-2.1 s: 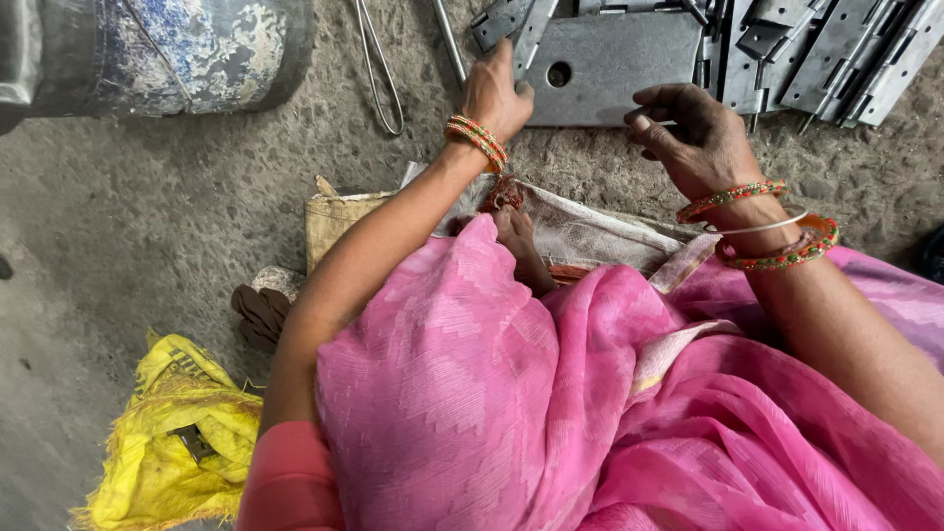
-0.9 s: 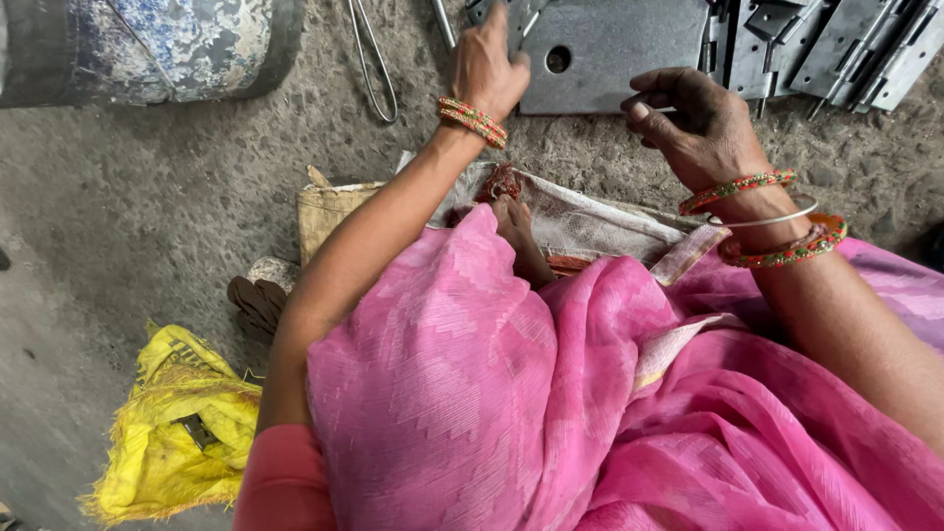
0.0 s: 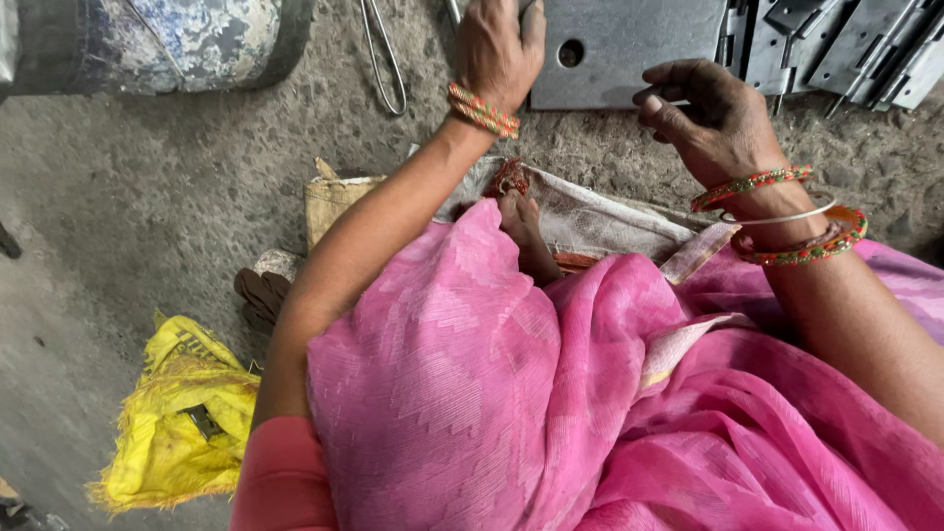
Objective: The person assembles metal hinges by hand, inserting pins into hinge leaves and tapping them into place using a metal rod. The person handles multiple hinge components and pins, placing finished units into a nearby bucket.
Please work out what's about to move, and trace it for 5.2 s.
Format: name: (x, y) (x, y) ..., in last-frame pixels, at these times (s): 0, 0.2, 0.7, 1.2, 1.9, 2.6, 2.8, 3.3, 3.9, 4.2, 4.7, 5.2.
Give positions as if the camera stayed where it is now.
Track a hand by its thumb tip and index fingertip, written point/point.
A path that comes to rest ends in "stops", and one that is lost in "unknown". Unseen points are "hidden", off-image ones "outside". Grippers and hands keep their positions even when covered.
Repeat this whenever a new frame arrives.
steel hinge: (538, 19) (538, 21) (589, 51) (629, 100) (612, 123) (763, 41) (759, 35) (678, 116) (673, 84) (649, 101) (617, 216) (606, 148)
steel block with a hole: (625, 52) (625, 52) (625, 52) (625, 52) (625, 52) (635, 49) (637, 50) (595, 83) (571, 99) (571, 92) stops
left hand: (530, 6)/(517, 3) (522, 56)/(523, 30) (568, 103)/(555, 50) (587, 167)/(585, 126) (567, 197)/(565, 160) (575, 125)/outside (573, 125)/outside (529, 149)/(563, 18) (555, 138)/(552, 69) (551, 136)/(568, 90) (570, 196)/(612, 183) (574, 171)/(577, 150)
right hand: (646, 107)/(649, 77) (645, 110)/(648, 83) (622, 129)/(633, 91) (619, 128)/(616, 99) (603, 166)/(599, 137) (755, 54)/(784, 31) (751, 38)/(777, 21) (676, 128)/(704, 106) (678, 112)/(703, 76) (670, 108)/(669, 68) (623, 173)/(592, 164) (635, 158)/(603, 175)

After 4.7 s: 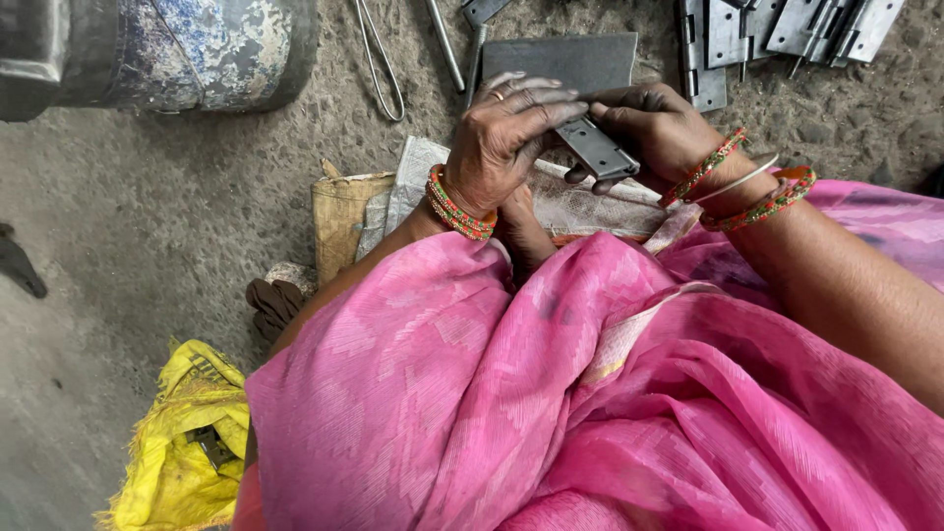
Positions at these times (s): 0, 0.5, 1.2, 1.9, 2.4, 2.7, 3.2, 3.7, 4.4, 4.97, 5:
steel hinge: (594, 148) (581, 96) (547, 57) (552, 17) (585, 82) (591, 82) (566, 98) (547, 125) (569, 107) stops
left hand: (548, 129)/(582, 104) (555, 123)/(555, 103) (509, 86)/(528, 57) (519, 37)/(521, 25) (576, 121)/(570, 101) (585, 144)/(578, 103) (553, 156)/(550, 118) (523, 169)/(523, 138) (506, 164)/(513, 146) (513, 155)/(525, 111) (515, 153)/(527, 111)
right hand: (596, 108)/(569, 109) (607, 98)/(581, 122) (698, 7)/(673, 9) (648, 38)/(630, 33) (594, 89)/(591, 90) (598, 90)/(591, 88) (564, 150)/(573, 127) (542, 152)/(543, 135) (568, 115)/(561, 75) (567, 121)/(557, 85) (567, 123)/(557, 88)

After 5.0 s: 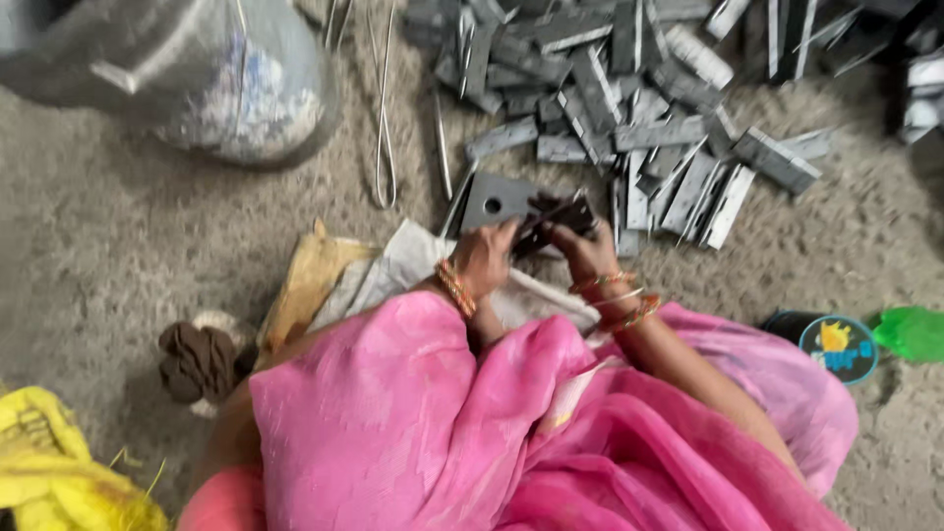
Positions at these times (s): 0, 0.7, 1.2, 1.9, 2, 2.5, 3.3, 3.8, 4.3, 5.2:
steel hinge: (553, 221) (493, 218) hidden hidden hidden hidden hidden hidden hidden hidden
steel hinge: (501, 139) (501, 139) (501, 139) (501, 139) (515, 131) (525, 101) (496, 160) (483, 130) (477, 147) (486, 172)
left hand: (504, 245)/(519, 218) (486, 220)/(488, 225) (302, 34)/(341, 27) (489, 154)/(487, 142) (490, 147)/(497, 131) (524, 123)/(530, 92) (492, 178)/(489, 154) (492, 157)/(485, 141) (494, 181)/(480, 162) (496, 188)/(483, 166)
right hand: (550, 230)/(545, 206) (575, 210)/(582, 189) (607, 192)/(609, 172) (650, 192)/(651, 175) (640, 194)/(640, 176) (626, 199)/(621, 184) (594, 219)/(592, 204) (574, 225)/(573, 211) (566, 226)/(567, 215) (565, 224)/(566, 214)

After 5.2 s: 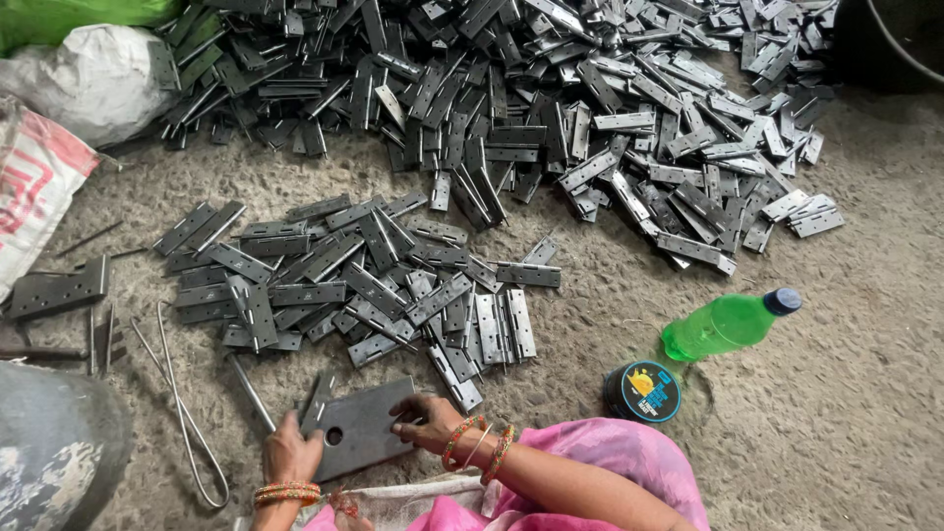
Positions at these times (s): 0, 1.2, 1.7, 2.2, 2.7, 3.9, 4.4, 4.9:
steel hinge: (316, 404) (373, 426) (378, 465) (341, 485) (288, 477) stops
steel hinge: (454, 378) (454, 378) (454, 378) (454, 378) (454, 378) (461, 370) (382, 401) (315, 380)
left hand: (322, 425)/(300, 412) (375, 450)/(356, 424) (382, 478)/(362, 481) (357, 472)/(365, 467) (351, 468)/(347, 457) (391, 474)/(363, 437) (387, 437)/(390, 441) (310, 403)/(315, 397)
right hand: (394, 427)/(393, 415) (384, 425)/(396, 419) (394, 461)/(396, 451) (388, 461)/(388, 421) (398, 423)/(396, 401) (436, 440)/(446, 410) (390, 462)/(381, 430) (389, 439)/(383, 413)

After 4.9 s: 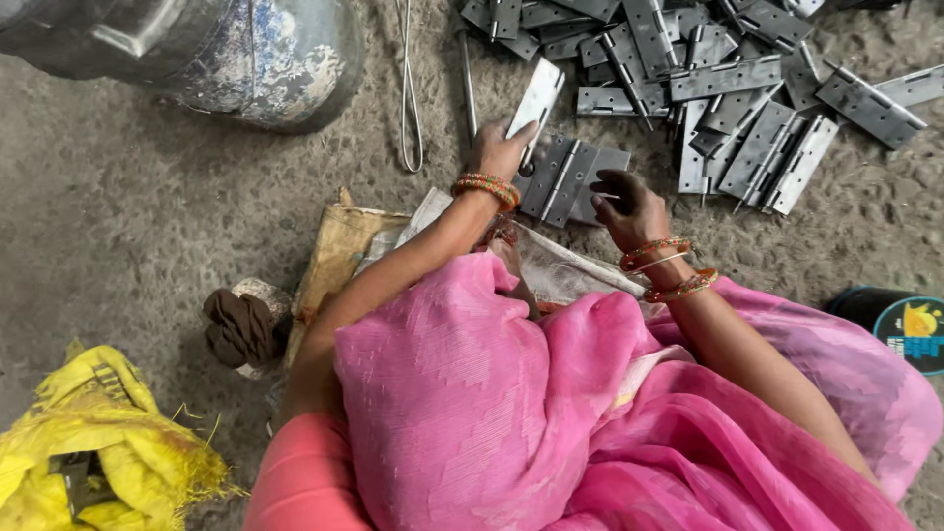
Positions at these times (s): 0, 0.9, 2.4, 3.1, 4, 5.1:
steel hinge: (534, 103) (521, 96) (601, 166) (584, 174) (565, 173) (565, 173)
steel hinge: (760, 152) (760, 152) (760, 152) (760, 152) (760, 152) (711, 148)
left hand: (537, 118)/(542, 116) (507, 138)/(495, 121) (571, 170)/(564, 163) (558, 177)/(558, 171) (549, 216)/(540, 191) (524, 214)/(519, 203)
right hand: (591, 200)/(598, 173) (561, 242)/(547, 203) (599, 180)/(601, 162) (599, 195)/(594, 176) (665, 176)/(693, 157) (704, 183)/(707, 166)

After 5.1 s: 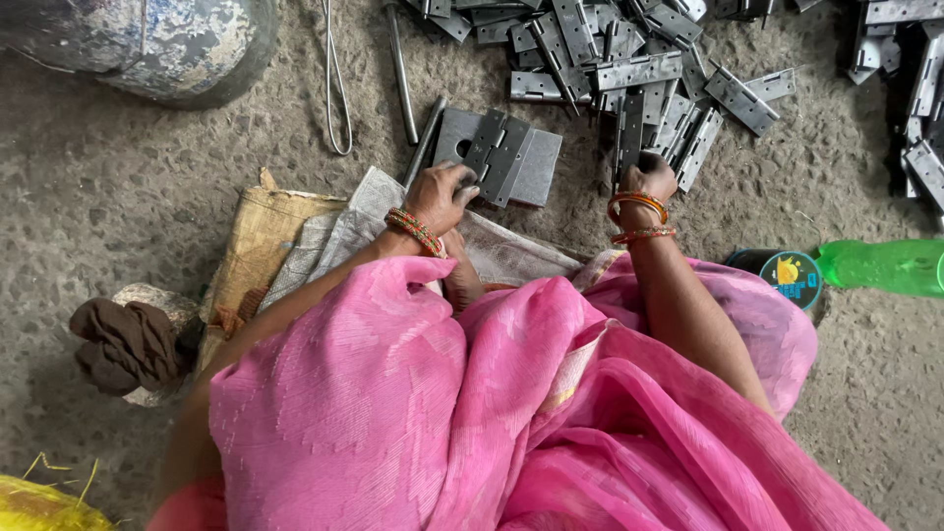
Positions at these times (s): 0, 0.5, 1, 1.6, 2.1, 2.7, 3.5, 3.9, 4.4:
steel hinge: (497, 156) (497, 156) (497, 156) (497, 156) (497, 156) (497, 156) (554, 187) (553, 204) (551, 139)
steel hinge: (630, 133) (561, 139) (498, 168) (458, 132) (493, 134) (497, 143) (564, 164) (555, 169) (552, 133)
left hand: (475, 191)/(470, 180) (489, 179)/(484, 172) (487, 174)/(485, 175) (447, 138)/(442, 131) (489, 154)/(486, 137) (486, 161)/(471, 131) (536, 196)/(532, 164) (544, 196)/(532, 179) (524, 152)/(529, 117)
right hand: (634, 160)/(635, 145) (583, 160)/(578, 150) (519, 198)/(515, 183) (518, 186)/(513, 175) (540, 180)/(537, 166) (568, 179)/(586, 168) (542, 180)/(575, 179) (543, 184)/(562, 183) (532, 153)/(558, 123)

